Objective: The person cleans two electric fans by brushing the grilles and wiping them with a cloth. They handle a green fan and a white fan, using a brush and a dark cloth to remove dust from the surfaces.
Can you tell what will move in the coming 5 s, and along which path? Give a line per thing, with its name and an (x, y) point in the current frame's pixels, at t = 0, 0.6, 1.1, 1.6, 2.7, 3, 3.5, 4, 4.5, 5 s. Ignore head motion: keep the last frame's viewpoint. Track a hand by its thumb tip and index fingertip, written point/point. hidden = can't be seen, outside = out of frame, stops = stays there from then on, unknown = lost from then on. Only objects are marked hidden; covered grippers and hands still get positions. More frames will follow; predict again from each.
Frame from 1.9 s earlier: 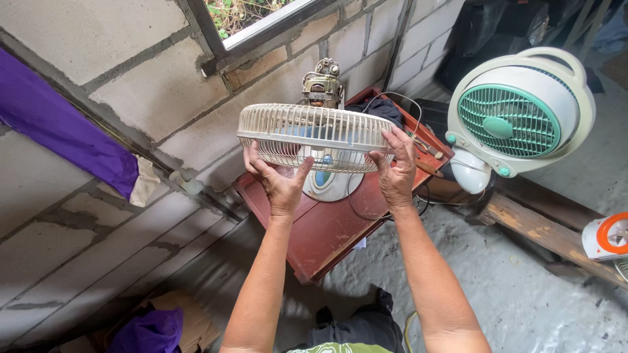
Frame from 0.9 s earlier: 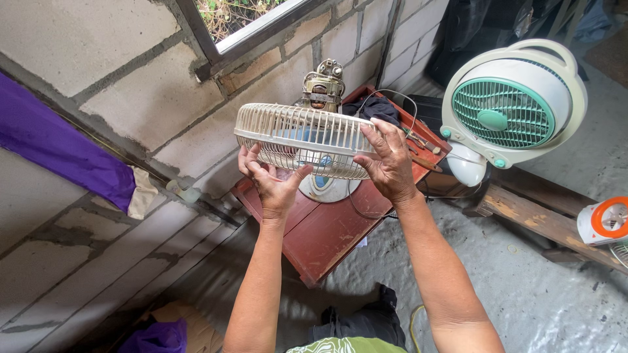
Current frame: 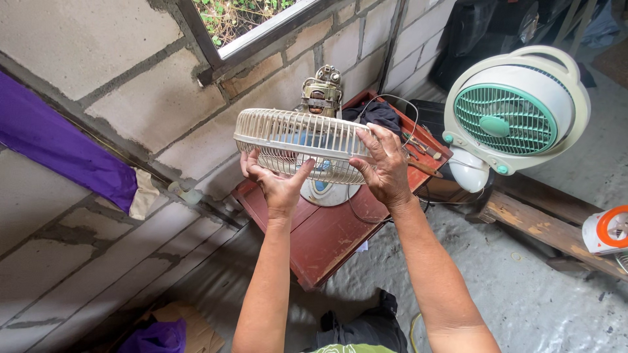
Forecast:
left hand: (312, 160)/(251, 149) (308, 159)/(255, 157) (302, 165)/(262, 150) (308, 164)/(305, 164) (300, 165)/(309, 160) (297, 165)/(305, 158) (296, 165)/(303, 159) (296, 174)/(305, 162) (304, 168)/(308, 157) (316, 161)/(315, 155)
right hand: (348, 163)/(357, 132) (350, 164)/(359, 131) (350, 163)/(360, 130) (351, 168)/(364, 133) (367, 188)/(386, 167) (359, 193)/(382, 169) (384, 176)/(384, 176) (380, 176)/(370, 169) (393, 166)/(382, 162) (400, 163)/(395, 158)

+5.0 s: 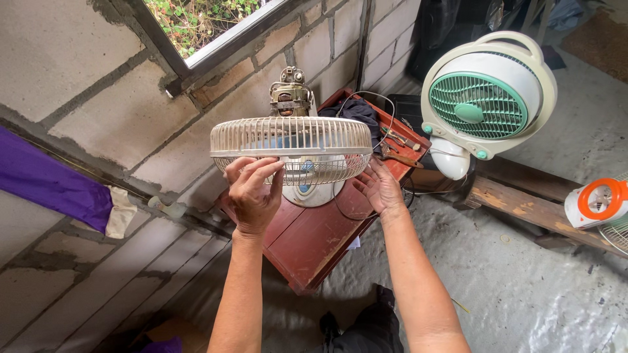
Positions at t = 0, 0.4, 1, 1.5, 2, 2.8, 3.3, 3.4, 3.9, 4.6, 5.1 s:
white table fan with blue blades: (291, 149) (293, 151) (300, 144) (302, 148) (303, 145) (291, 151) (284, 150) (283, 151) (265, 158) (282, 153) (275, 149)
left hand: (282, 169)/(280, 164) (276, 173)/(281, 170) (255, 174)/(218, 152) (249, 180)/(218, 169) (258, 182)/(224, 178) (263, 184)/(231, 182) (266, 189)/(240, 189) (265, 189)/(240, 190) (247, 195)/(225, 189) (234, 183)/(232, 164) (296, 192)/(258, 179)
right hand: (374, 161)/(369, 157) (377, 159)/(369, 155) (382, 145)/(380, 140) (360, 137)/(373, 112) (280, 160)/(273, 125) (249, 174)/(240, 141) (243, 172)/(239, 142) (241, 172)/(238, 141) (238, 168)/(240, 143) (232, 164)/(240, 139) (322, 152)/(329, 129)

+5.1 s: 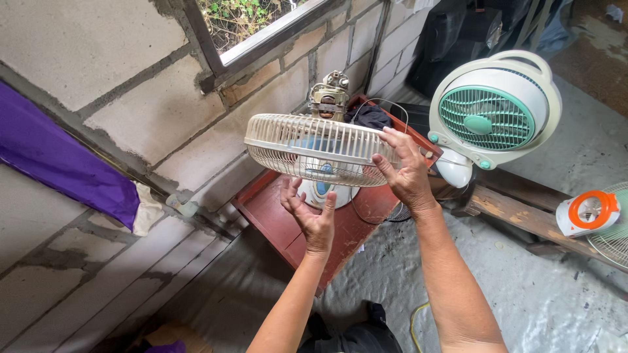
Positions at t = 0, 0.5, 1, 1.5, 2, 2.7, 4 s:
white table fan with blue blades: (322, 150) (333, 150) (336, 150) (336, 147) (328, 146) (326, 148) (333, 155)
left hand: (334, 194)/(295, 179) (362, 173)/(305, 165) (352, 174)/(304, 161) (350, 174)/(297, 163) (343, 181)/(293, 164) (336, 181)/(295, 171) (371, 169)/(358, 170)
right hand: (371, 155)/(377, 133) (375, 173)/(381, 138) (374, 173)/(376, 137) (374, 181)/(372, 137) (367, 183)/(365, 141) (367, 181)/(372, 147) (396, 170)/(391, 167)

